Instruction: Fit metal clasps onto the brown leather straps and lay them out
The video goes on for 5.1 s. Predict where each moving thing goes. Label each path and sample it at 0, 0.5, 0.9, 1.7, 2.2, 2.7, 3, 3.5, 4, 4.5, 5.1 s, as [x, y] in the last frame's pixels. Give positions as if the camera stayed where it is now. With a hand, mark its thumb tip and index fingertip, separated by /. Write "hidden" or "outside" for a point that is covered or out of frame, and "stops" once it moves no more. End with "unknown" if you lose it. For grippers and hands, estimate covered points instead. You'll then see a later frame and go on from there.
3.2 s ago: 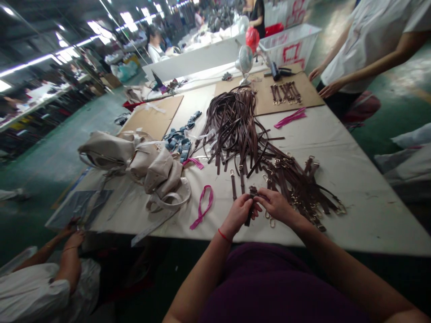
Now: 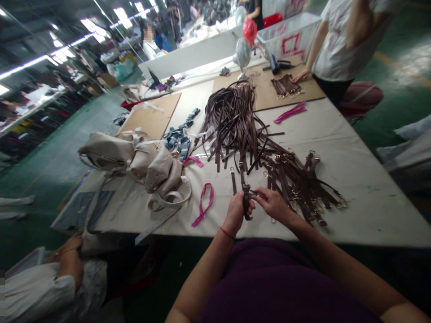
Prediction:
left hand: [243, 191]/[250, 197] [246, 191]/[249, 197] [243, 191]/[248, 196] [246, 191]/[250, 196] [247, 192]/[252, 198] [251, 195]/[253, 199] [251, 194]/[253, 198] [251, 195]/[254, 199] [253, 196]/[255, 200] stops

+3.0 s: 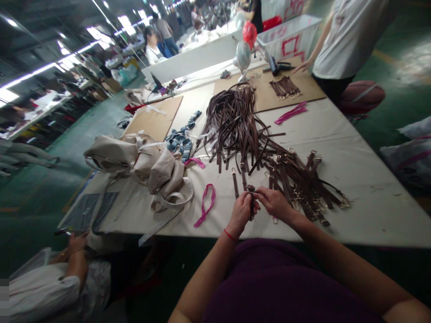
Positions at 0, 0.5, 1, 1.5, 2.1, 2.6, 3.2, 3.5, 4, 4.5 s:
brown leather strap with metal clasp: [252, 204] [252, 204] [254, 204] [253, 205] [254, 206] [252, 206] [245, 206] [243, 208] [247, 206] [245, 204]
small metal snips with pink ribbon: [259, 196] [260, 199] [261, 198] [261, 198] [261, 199] [266, 198] [271, 227] [273, 228] [274, 227] [270, 218]
left hand: [252, 194]/[255, 198] [252, 195]/[255, 198] [254, 196]/[257, 200] [256, 197]/[257, 200] [256, 198]/[257, 201] [254, 197]/[256, 199] [230, 190]/[230, 187] [227, 190]/[228, 189] [232, 191]/[234, 188] [228, 193]/[231, 193]
right hand: [255, 195]/[257, 199] [257, 195]/[258, 201] [257, 195]/[260, 200] [257, 198]/[259, 200] [257, 197]/[259, 201] [264, 189]/[262, 197] [256, 222]/[257, 225] [258, 224]/[260, 228] [258, 221]/[259, 224] [256, 213]/[253, 213]

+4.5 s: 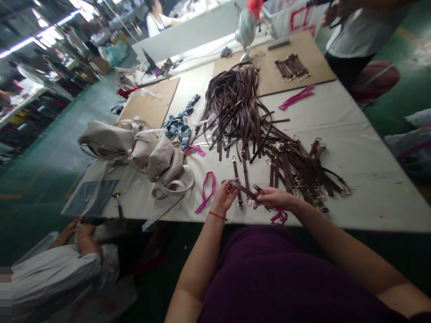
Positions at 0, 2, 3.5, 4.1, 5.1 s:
brown leather strap with metal clasp: [246, 191] [250, 176] stops
small metal snips with pink ribbon: [272, 205] [337, 219] [320, 186] [315, 186] [316, 178]
left hand: [229, 181]/[232, 180] [265, 191]/[261, 190] [312, 183]/[307, 184] [304, 183]/[302, 184] [315, 175]/[308, 174]
right hand: [258, 200]/[254, 200] [329, 200]/[325, 202] [307, 167]/[307, 171] [306, 166]/[305, 169] [311, 177]/[308, 178]

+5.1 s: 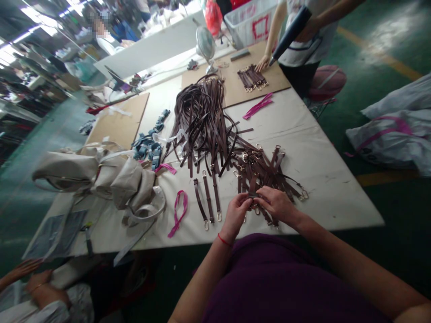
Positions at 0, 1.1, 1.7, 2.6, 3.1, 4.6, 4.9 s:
right hand: [255, 199]/[255, 198] [259, 199]/[259, 202] [262, 202]/[261, 201] [263, 203]/[263, 201] [266, 201]/[262, 198] [265, 206]/[265, 204] [263, 205]/[264, 204]

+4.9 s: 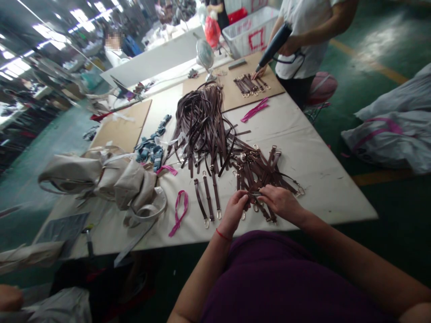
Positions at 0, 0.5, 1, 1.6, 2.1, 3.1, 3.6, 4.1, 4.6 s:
brown leather strap with metal clasp: [251, 196] [253, 196] [255, 196] [250, 199] [256, 178] [248, 196] stops
left hand: [249, 196]/[250, 196] [251, 194]/[252, 195] [252, 194]/[252, 194] [247, 198]/[252, 209] [251, 212]/[256, 210] [250, 203]/[250, 200] stops
right hand: [259, 197]/[260, 197] [262, 194]/[261, 197] [265, 191]/[265, 198] [255, 182]/[252, 188] [250, 179]/[254, 185] [251, 199]/[254, 201] [254, 197]/[257, 199] [255, 194]/[257, 198] [257, 193]/[258, 199]

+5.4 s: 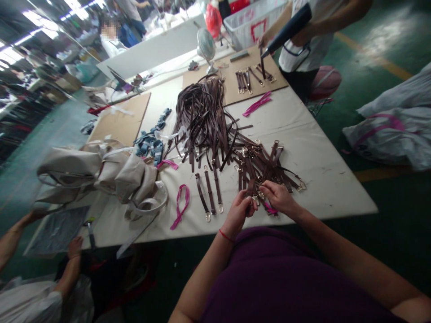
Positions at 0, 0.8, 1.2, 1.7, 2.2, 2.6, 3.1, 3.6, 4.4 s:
brown leather strap with metal clasp: [251, 188] [252, 196] [252, 193] [255, 193] [254, 191] [245, 189] [245, 190] [246, 191] [250, 199]
small metal snips with pink ribbon: [265, 196] [260, 196] [271, 201] [269, 199] [268, 193] [259, 192] [256, 193] [258, 197] [259, 193]
left hand: [253, 197]/[252, 194] [255, 203]/[255, 198] [252, 203]/[253, 198] [253, 215]/[256, 202] [248, 207]/[251, 204] [244, 197]/[247, 198] [244, 196]/[246, 199] [245, 196]/[248, 199] [252, 216]/[251, 214]
right hand: [261, 188]/[263, 194] [256, 197]/[261, 201] [262, 187]/[262, 194] [261, 177]/[260, 182] [258, 173]/[260, 174] [255, 191]/[255, 195] [250, 195]/[251, 196] [252, 193]/[253, 196] [247, 173]/[245, 175]

